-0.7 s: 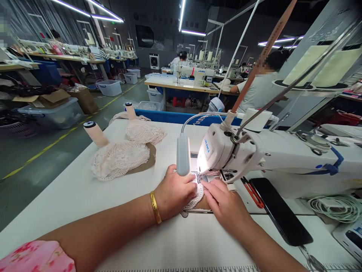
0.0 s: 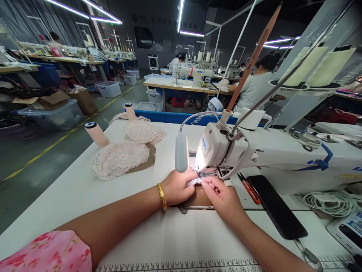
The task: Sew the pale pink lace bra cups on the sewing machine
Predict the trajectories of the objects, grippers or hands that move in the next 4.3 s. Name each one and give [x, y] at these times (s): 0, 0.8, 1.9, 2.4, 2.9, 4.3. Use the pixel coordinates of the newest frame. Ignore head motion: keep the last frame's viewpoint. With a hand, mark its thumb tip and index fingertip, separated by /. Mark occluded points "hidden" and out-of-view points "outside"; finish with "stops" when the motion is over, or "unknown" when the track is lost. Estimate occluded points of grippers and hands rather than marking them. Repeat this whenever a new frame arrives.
pale pink lace bra cup: [194, 180] [193, 180] [193, 178] [192, 171] [193, 171] [204, 188]
left hand: [191, 185]/[194, 187] [194, 183]/[195, 187] [194, 192]/[197, 195] [193, 184]/[195, 188] [190, 180]/[189, 180] [196, 196]/[199, 200]
right hand: [203, 182]/[201, 186] [202, 182]/[201, 187] [209, 192]/[200, 190] [207, 188]/[200, 186] [204, 192]/[196, 187] [215, 194]/[203, 196]

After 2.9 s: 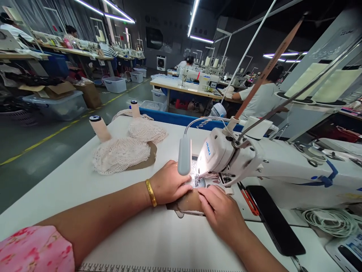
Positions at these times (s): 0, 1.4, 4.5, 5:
pale pink lace bra cup: [193, 174] [202, 194] hidden [146, 131]
left hand: [190, 184]/[188, 183] [195, 200]/[197, 205] unknown
right hand: [203, 196]/[195, 191] [214, 200]/[201, 201] [210, 204]/[198, 197] unknown

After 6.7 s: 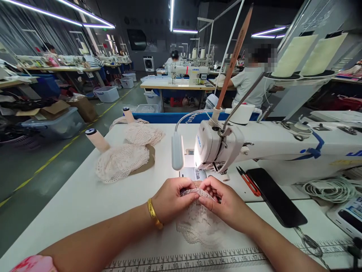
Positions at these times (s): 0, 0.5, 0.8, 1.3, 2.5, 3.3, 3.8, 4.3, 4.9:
pale pink lace bra cup: [199, 217] [200, 218] [201, 217] [202, 213] [204, 202] [202, 179] [200, 177] [200, 181] [200, 182]
left hand: [198, 195]/[193, 199] [203, 195]/[199, 194] [202, 192]/[195, 195] [198, 187]/[198, 193] [198, 192]/[199, 185] [191, 185]/[196, 190] [193, 185]/[193, 190] [201, 189]/[195, 198] [199, 193]/[203, 199]
right hand: [199, 197]/[201, 193] [201, 191]/[203, 196] [202, 190]/[204, 196] [202, 181]/[204, 187] [209, 182]/[200, 179] [208, 186]/[204, 188] [209, 176]/[206, 180] [209, 184]/[206, 188] [208, 194]/[210, 201]

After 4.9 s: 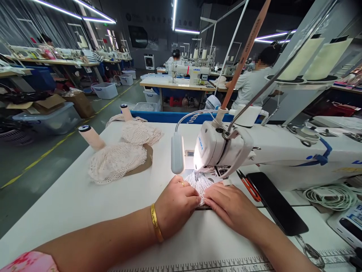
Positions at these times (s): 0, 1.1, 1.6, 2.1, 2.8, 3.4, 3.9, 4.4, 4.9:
pale pink lace bra cup: [199, 186] [199, 185] [197, 179] [195, 174] [194, 173] [199, 203] [200, 194] [199, 185] [198, 180]
left hand: [198, 197]/[202, 204] [199, 203]/[199, 207] [193, 195]/[197, 198] [193, 186]/[194, 191] [194, 186]/[182, 186] [195, 199]/[194, 199] [195, 193]/[194, 194] [196, 208]/[195, 213] [191, 197]/[192, 202]
right hand: [208, 198]/[209, 206] [208, 201]/[203, 204] [208, 197]/[199, 198] [207, 192]/[199, 193] [209, 191]/[198, 185] [214, 196]/[202, 199] [216, 192]/[204, 191] [213, 203]/[201, 208] [213, 195]/[199, 197]

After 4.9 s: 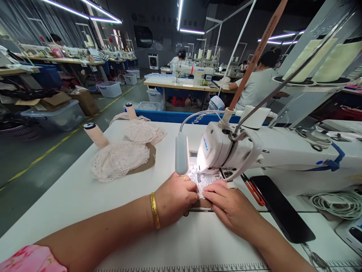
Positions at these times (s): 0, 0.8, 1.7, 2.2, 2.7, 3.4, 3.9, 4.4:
pale pink lace bra cup: [201, 181] [197, 172] [178, 207] [184, 221] [191, 222] [193, 223] outside [216, 222]
left hand: [194, 198]/[194, 203] [193, 183]/[195, 181] [180, 183]/[177, 175] [187, 183]/[187, 188] [197, 189]/[206, 189] [199, 189]/[200, 194] [229, 243]/[223, 243] [201, 195]/[197, 205]
right hand: [216, 198]/[201, 198] [215, 188]/[203, 179] [197, 225]/[180, 224] [203, 212]/[202, 204] [207, 193]/[206, 199] [205, 198]/[202, 192] [233, 236]/[238, 248] [205, 186]/[209, 192]

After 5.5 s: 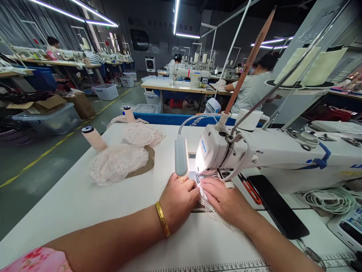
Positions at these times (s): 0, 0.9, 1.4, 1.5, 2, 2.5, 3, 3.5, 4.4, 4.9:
pale pink lace bra cup: [210, 200] [206, 189] [207, 183] [206, 182] [205, 181] [203, 180] [200, 179] [193, 184] [194, 184] [193, 181]
left hand: [198, 192]/[197, 194] [197, 188]/[199, 192] [197, 186]/[198, 191] [197, 190]/[198, 195] [196, 191]/[200, 194] [195, 190]/[198, 192] [192, 176]/[194, 174] [193, 198]/[185, 202] [195, 196]/[197, 200] [195, 194]/[198, 197]
right hand: [209, 191]/[200, 189] [207, 201]/[204, 200] [207, 193]/[207, 200] [206, 203]/[205, 207] [208, 200]/[202, 199] [208, 198]/[200, 197] [206, 197]/[198, 188] [209, 196]/[198, 189] [211, 195]/[201, 194] [210, 192]/[201, 190]

